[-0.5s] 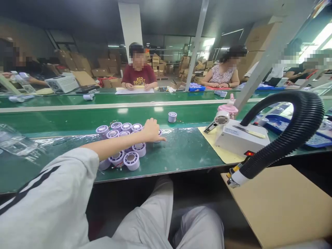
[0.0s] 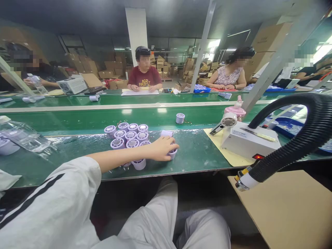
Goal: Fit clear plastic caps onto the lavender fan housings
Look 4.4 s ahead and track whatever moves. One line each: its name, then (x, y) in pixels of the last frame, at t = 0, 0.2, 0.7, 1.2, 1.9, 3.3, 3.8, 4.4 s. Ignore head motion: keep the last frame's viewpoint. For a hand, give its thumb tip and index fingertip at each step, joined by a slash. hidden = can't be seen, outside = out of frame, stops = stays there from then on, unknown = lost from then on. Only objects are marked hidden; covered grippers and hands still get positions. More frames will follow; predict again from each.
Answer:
lavender fan housing: (172, 151) (173, 150) (207, 209) (220, 238) (226, 231) outside outside outside
clear plastic cap: hidden hidden (224, 240) (227, 246) (229, 243) outside outside outside
left hand: (171, 156)/(177, 148) (179, 159)/(171, 149) (202, 194)/(206, 207) (213, 233)/(220, 233) (216, 248)/(225, 220) outside/(239, 242) outside/(237, 241) outside/(231, 238)

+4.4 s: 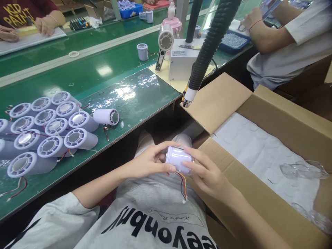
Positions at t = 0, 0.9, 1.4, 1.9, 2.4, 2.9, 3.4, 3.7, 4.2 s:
lavender fan housing: (178, 159) (119, 85) (101, 62) stops
lavender fan housing: (106, 117) (106, 117) (106, 117) (139, 124) (169, 166) (173, 158) (177, 155) (177, 159) (178, 161)
clear plastic cap: hidden hidden hidden (222, 149) (185, 154) (184, 159) (186, 156) (185, 160) (188, 163)
right hand: (186, 176)/(183, 157) (289, 139)/(287, 140) unknown

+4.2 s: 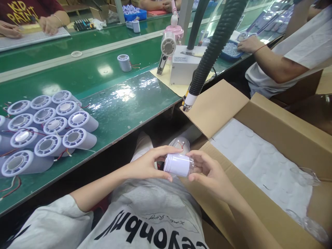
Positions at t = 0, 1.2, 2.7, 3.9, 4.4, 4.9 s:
lavender fan housing: (177, 165) (177, 163) (127, 52) stops
lavender fan housing: (63, 98) (63, 98) hidden (148, 158) (167, 157) (168, 158)
clear plastic cap: hidden hidden hidden (174, 157) (179, 161) (180, 161)
left hand: (174, 184)/(185, 152) (177, 176)/(183, 150) unknown

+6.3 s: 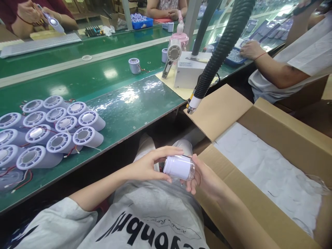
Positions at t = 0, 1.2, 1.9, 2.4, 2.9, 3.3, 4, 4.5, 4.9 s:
lavender fan housing: (177, 167) (147, 129) (138, 56) stops
lavender fan housing: (78, 110) (78, 110) hidden hidden (133, 122) (167, 158) (174, 158) (175, 161) (176, 162)
clear plastic cap: (186, 169) (157, 138) hidden hidden hidden hidden hidden hidden hidden
clear plastic cap: hidden hidden hidden hidden (196, 160) (183, 158) (183, 160) (185, 163) (184, 163)
left hand: (173, 184)/(185, 155) (152, 136)/(156, 121) (113, 77)/(108, 76) (92, 110)/(81, 110) (131, 115)/(143, 123) (174, 159)/(175, 153) (174, 170)/(180, 145) (173, 178)/(184, 148) (173, 178)/(183, 148)
right hand: (190, 152)/(181, 169) (224, 164)/(212, 155) unknown

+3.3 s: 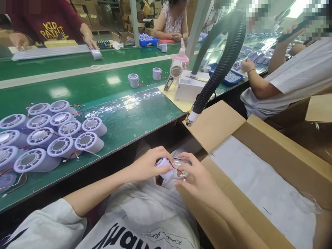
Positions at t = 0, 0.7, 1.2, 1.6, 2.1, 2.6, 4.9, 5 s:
lavender fan housing: (166, 168) (172, 168) (173, 171) (174, 172) (174, 173) (172, 170) (138, 78) (138, 78)
lavender fan housing: (94, 127) (94, 127) (94, 127) (94, 127) (94, 127) (94, 127) (150, 152) (157, 166)
clear plastic cap: (181, 168) (181, 171) (182, 174) (182, 174) (182, 175) (179, 173) hidden hidden
clear plastic cap: hidden hidden hidden hidden hidden hidden (181, 169) (176, 164)
left hand: (173, 169)/(173, 163) (173, 180)/(178, 155) (171, 189)/(182, 158) (171, 188)/(182, 159) (170, 189)/(181, 161) (171, 183)/(178, 157) (147, 138)/(154, 144) (160, 150)/(163, 155)
right hand: (179, 175)/(177, 175) (180, 180)/(178, 165) (183, 180)/(181, 164) (184, 170)/(181, 165) (185, 159)/(174, 178) (179, 183)/(177, 168) (179, 175)/(172, 158) (178, 174)/(169, 157)

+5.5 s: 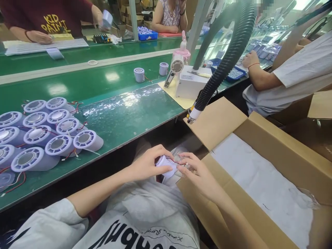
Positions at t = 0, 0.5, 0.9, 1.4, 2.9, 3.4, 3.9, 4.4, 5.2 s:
lavender fan housing: (167, 167) (168, 168) (173, 166) (174, 170) (174, 172) (180, 157) (187, 132) (183, 141) (182, 168)
clear plastic cap: (182, 165) (178, 169) (183, 167) (183, 172) (183, 176) (186, 163) (189, 137) (189, 144) (196, 173)
left hand: (172, 169)/(174, 162) (171, 184)/(176, 161) (174, 179)/(179, 154) (172, 187)/(182, 157) (169, 191)/(181, 157) (176, 169)/(184, 145) (188, 132)/(189, 125) (183, 146)/(182, 133) (178, 182)/(178, 159)
right hand: (176, 167)/(176, 172) (181, 168)/(182, 178) (183, 173)/(182, 166) (182, 183)/(182, 163) (187, 170)/(181, 167) (189, 152)/(178, 161) (191, 131)/(181, 134) (192, 135)/(182, 144) (195, 183)/(196, 171)

